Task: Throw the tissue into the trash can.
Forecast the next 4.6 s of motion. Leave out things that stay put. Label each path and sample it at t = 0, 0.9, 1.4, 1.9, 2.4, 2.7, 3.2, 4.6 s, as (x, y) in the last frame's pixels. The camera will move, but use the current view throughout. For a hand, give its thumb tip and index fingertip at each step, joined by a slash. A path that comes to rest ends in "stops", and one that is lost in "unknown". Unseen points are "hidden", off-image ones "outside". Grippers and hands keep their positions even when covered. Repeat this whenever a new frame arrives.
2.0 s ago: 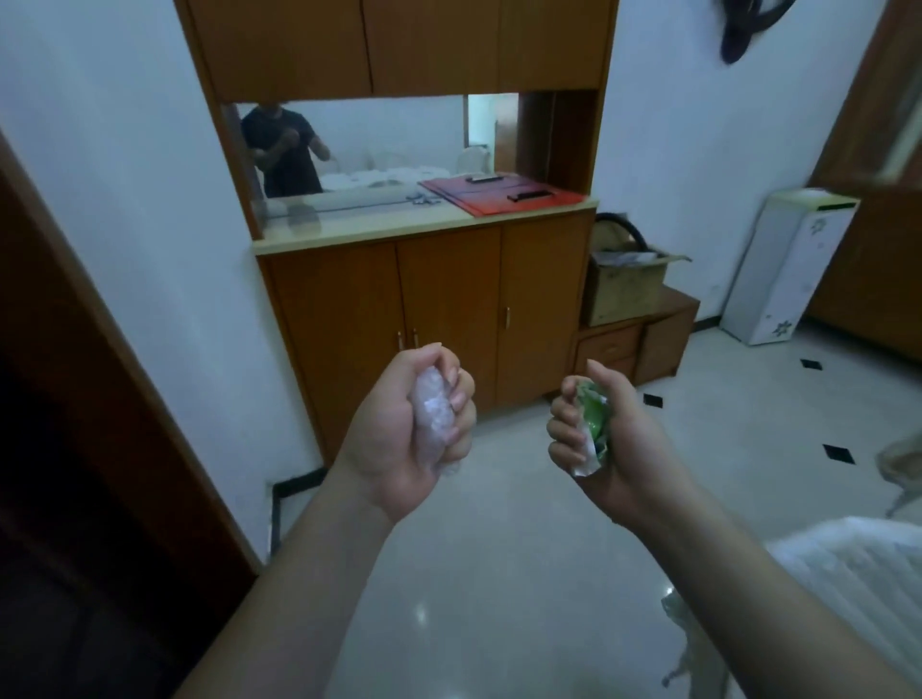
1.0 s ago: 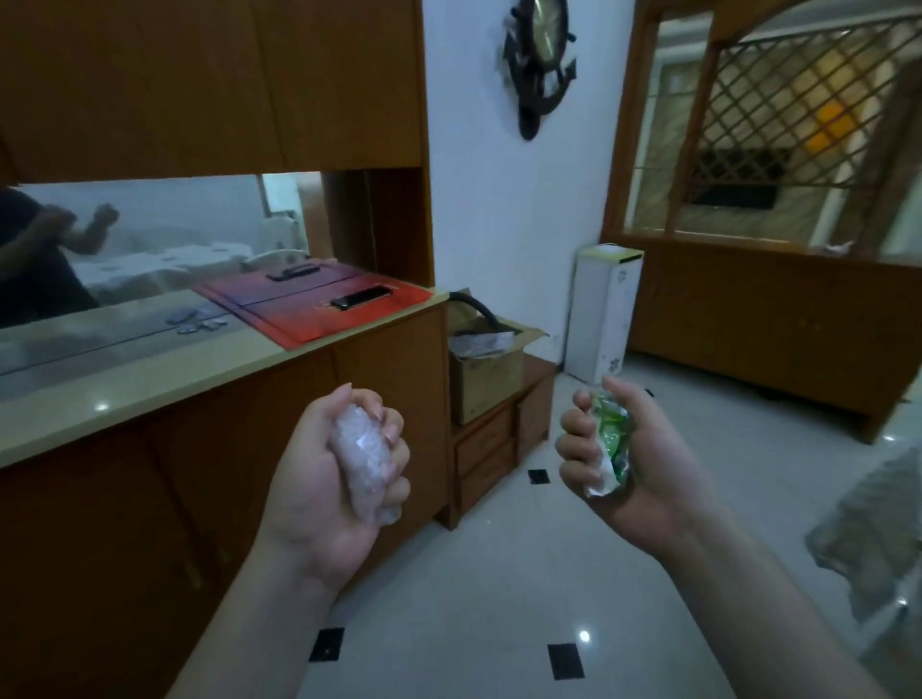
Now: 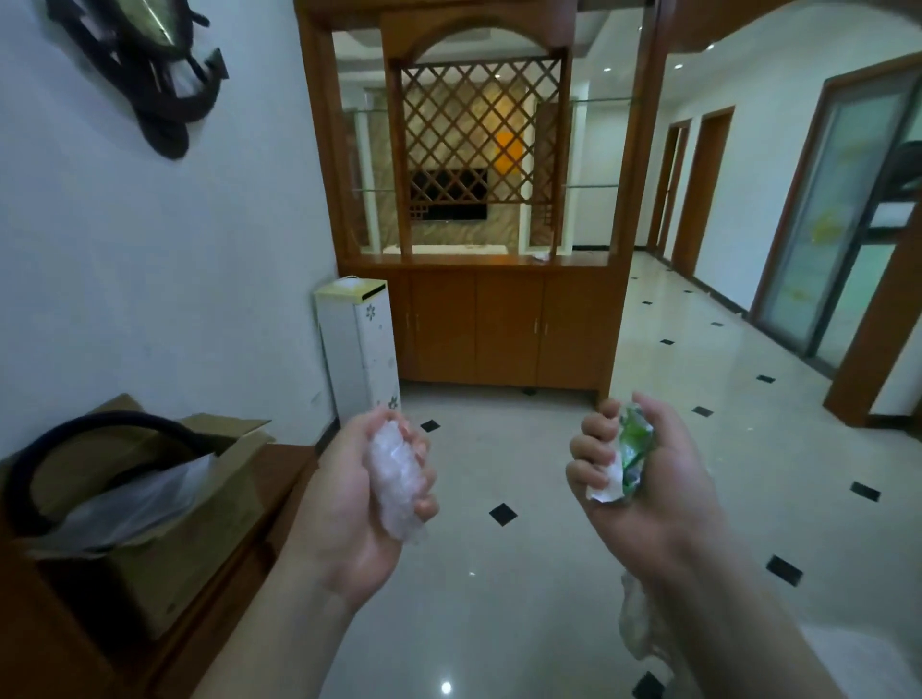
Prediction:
crumpled translucent white plastic wad: (395, 477) (492, 278) (567, 248) (601, 229) (697, 234) (759, 236) (805, 242) outside
crumpled green and white tissue pack: (625, 454) (595, 294) (634, 271) (657, 251) (747, 258) (801, 260) (839, 261) outside
left hand: (399, 409)/(410, 429) (495, 256)/(501, 263) (572, 231)/(576, 237) (608, 214)/(611, 220) (706, 221)/(708, 227) (771, 223)/(771, 228) (817, 231)/(817, 235) outside
right hand: (619, 393)/(608, 408) (598, 268)/(588, 275) (638, 251)/(629, 257) (663, 234)/(655, 239) (759, 242)/(749, 246) (816, 246)/(804, 248) (854, 248)/(844, 250) outside

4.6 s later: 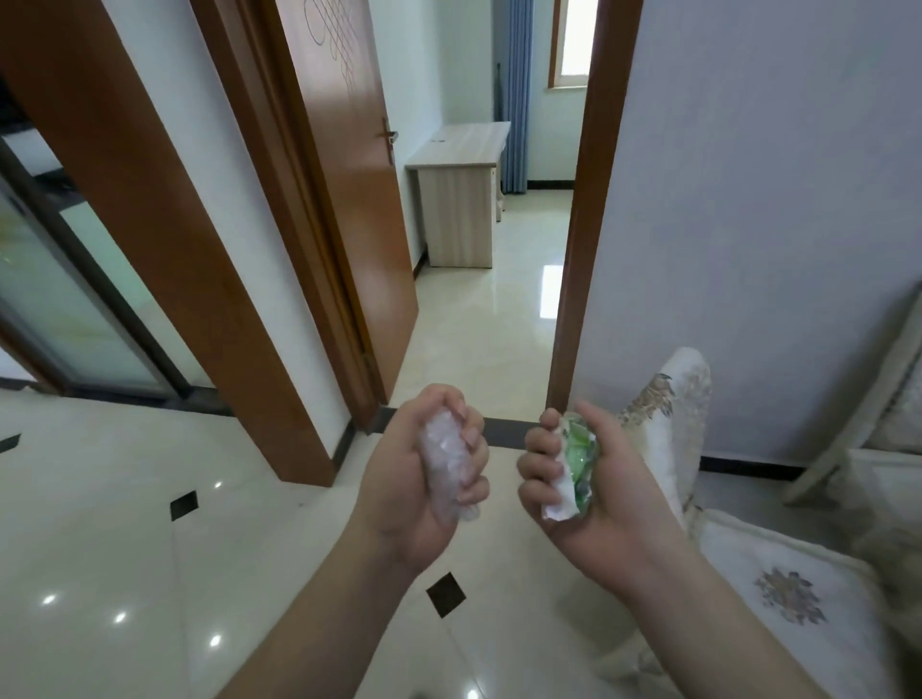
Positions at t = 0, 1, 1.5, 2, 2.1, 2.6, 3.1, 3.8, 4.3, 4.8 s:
crumpled translucent white plastic wad: (447, 464) (466, 231) (545, 186) (602, 181) (617, 190) (642, 274) (611, 385) (612, 418) (613, 400) hidden
crumpled green and white tissue pack: (573, 466) (522, 255) (595, 207) (644, 201) (651, 213) (669, 297) (623, 400) (614, 436) (623, 409) hidden
left hand: (455, 394)/(470, 417) (478, 217)/(481, 221) (559, 178)/(563, 180) (620, 175)/(621, 181) (636, 186)/(633, 190) (658, 273)/(657, 273) (624, 378)/(624, 382) (615, 416)/(621, 417) (610, 394)/(623, 393) (616, 341)/(638, 334)
right hand: (559, 401)/(548, 423) (525, 226)/(518, 231) (607, 183)/(594, 184) (668, 182)/(651, 183) (678, 195)/(662, 197) (691, 290)/(679, 290) (641, 393)/(632, 399) (605, 434)/(628, 435) (612, 415)/(635, 413) (601, 372)/(632, 364)

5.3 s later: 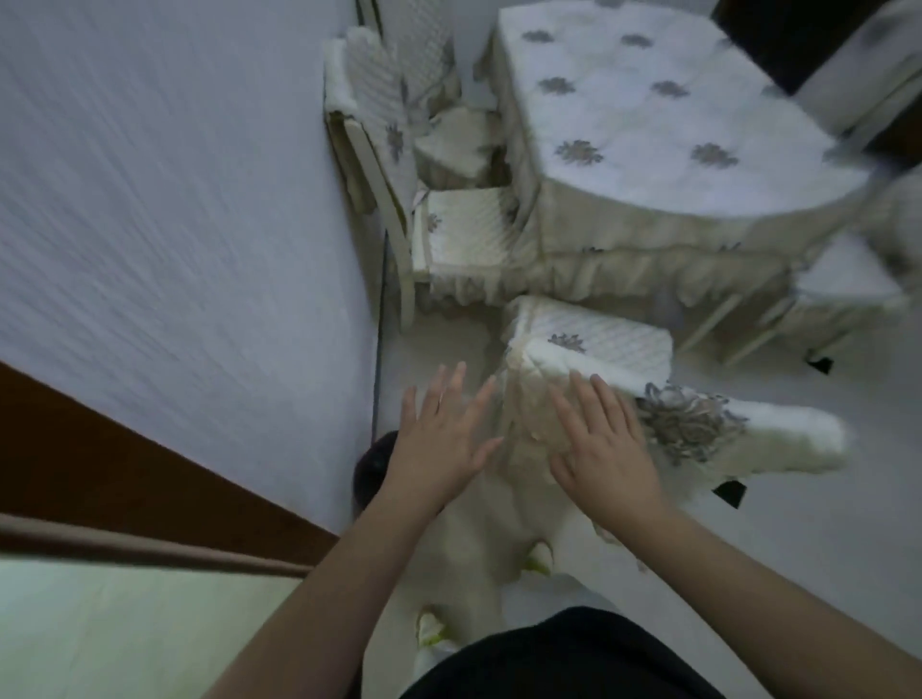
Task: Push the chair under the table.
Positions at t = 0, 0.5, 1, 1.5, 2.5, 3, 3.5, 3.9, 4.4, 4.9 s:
dining chair with quilted floral cover: (655, 404) (655, 404) (700, 387) (673, 381) (750, 377) (853, 361) (862, 339) (854, 331) (846, 320) (840, 323)
left hand: (496, 435)/(484, 378) (609, 421)/(616, 340) (582, 415)/(585, 366) (562, 403)/(579, 381) (665, 393)/(668, 387) (771, 391)/(763, 369) (789, 352)/(784, 331) (789, 346)/(781, 327) (787, 332)/(779, 316) (773, 334)/(764, 314)
right hand: (555, 452)/(558, 389) (708, 414)/(745, 351) (743, 438)/(746, 415) (735, 441)/(735, 425) (852, 432)/(836, 423) outside/(918, 381) (921, 362)/(906, 335) (921, 338)/(902, 321) (919, 311)/(900, 304) (917, 326)/(899, 317)

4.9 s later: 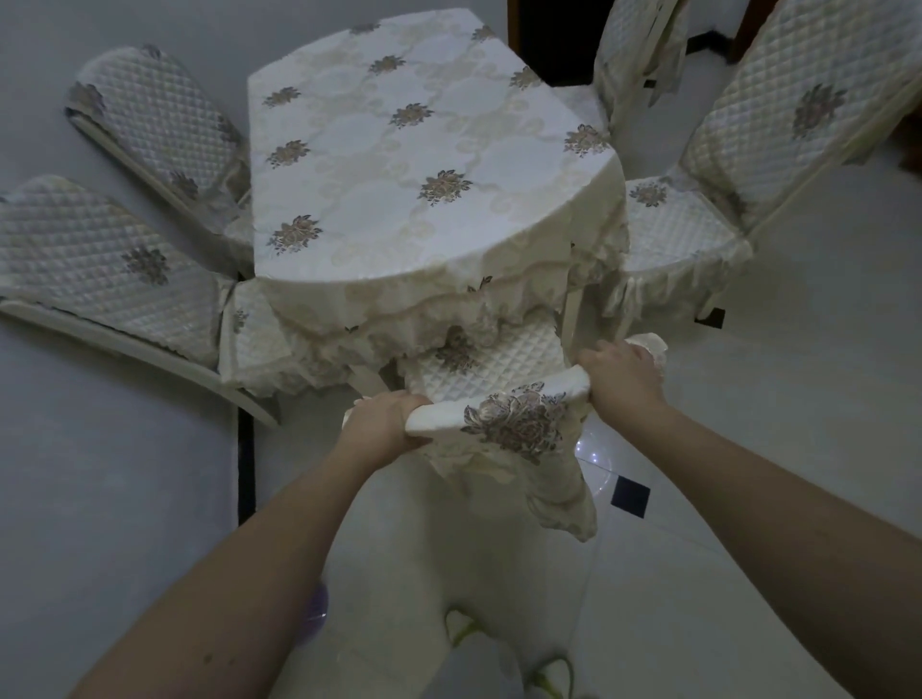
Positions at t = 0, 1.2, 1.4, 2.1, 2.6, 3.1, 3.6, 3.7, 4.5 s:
dining chair with quilted floral cover: (497, 411) (510, 394) (515, 392) (506, 390) (523, 397) (623, 290) stops
left hand: (435, 440)/(432, 411) (443, 407)/(436, 385) (448, 406)/(443, 390) (497, 434)/(472, 372) (583, 416)/(547, 351) (760, 316)/(730, 285) outside outside outside
right hand: (600, 377)/(583, 369) (600, 359)/(581, 340) (609, 357)/(585, 340) (641, 393)/(622, 324) (782, 424)/(788, 367) (908, 362)/(917, 329) outside outside outside

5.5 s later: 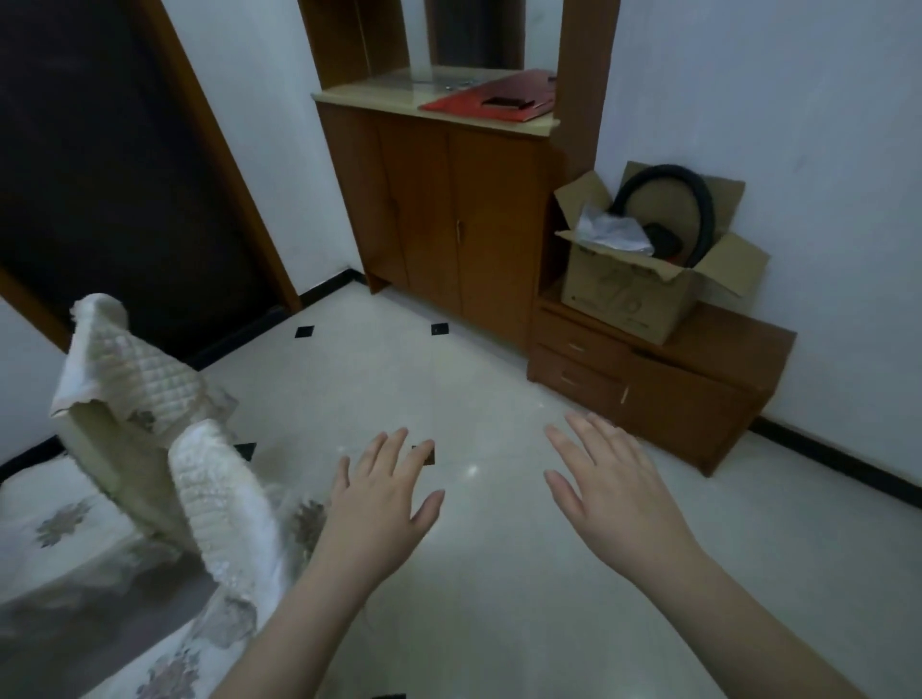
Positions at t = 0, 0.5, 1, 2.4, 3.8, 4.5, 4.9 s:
dining chair with quilted floral cover: (230, 576) (230, 576) (230, 576) (230, 644) (271, 588) (206, 591) (166, 615)
left hand: (439, 492)/(428, 452) (324, 454)/(310, 437) (237, 485)/(211, 482) (301, 573)/(272, 595) (348, 554)/(324, 559) (249, 516)/(235, 521) (176, 541)/(163, 564)
right hand: (553, 472)/(558, 444) (389, 405)/(383, 377) (246, 413)/(238, 402) (243, 483)/(223, 500) (302, 424)/(286, 433) (193, 435)/(184, 446) (134, 459)/(130, 468)

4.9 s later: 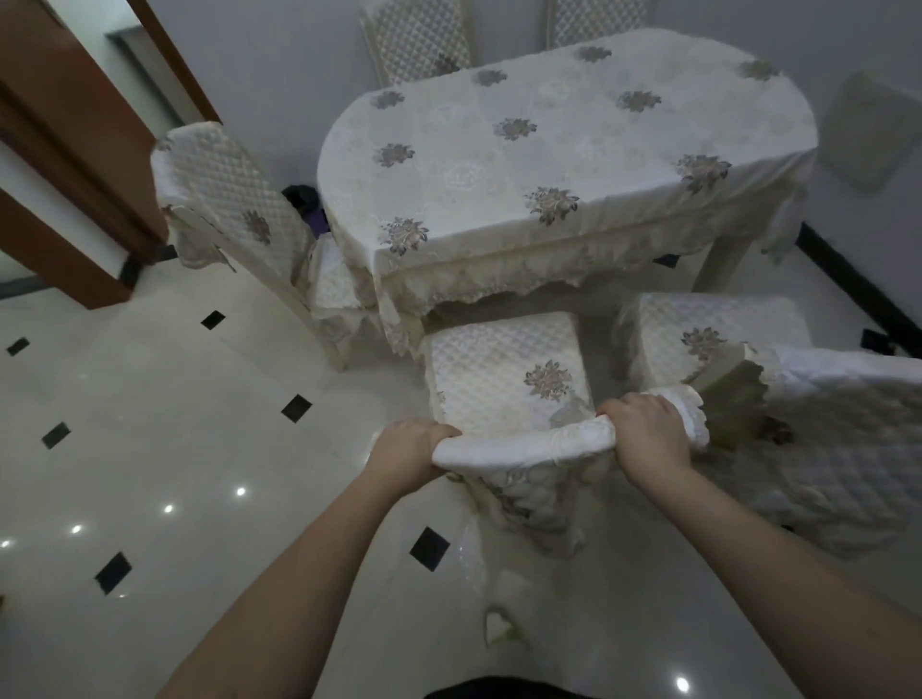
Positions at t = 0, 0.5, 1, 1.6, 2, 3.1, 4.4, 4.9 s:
dining chair with quilted floral cover: (521, 425) (515, 372) (518, 344) (517, 328) (508, 322) (507, 321) (533, 341) (541, 338)
left hand: (459, 461)/(459, 444) (467, 400)/(473, 381) (469, 359)/(471, 345) (466, 332)/(468, 324) (456, 322)/(458, 312) (452, 322)/(456, 306) (454, 342)/(462, 340) (474, 341)/(485, 334)
right hand: (616, 429)/(607, 423) (614, 357)/(604, 351) (601, 315)/(591, 312) (595, 291)/(584, 287) (587, 280)/(577, 278) (583, 281)/(577, 279) (622, 309)/(611, 311) (639, 306)/(621, 303)

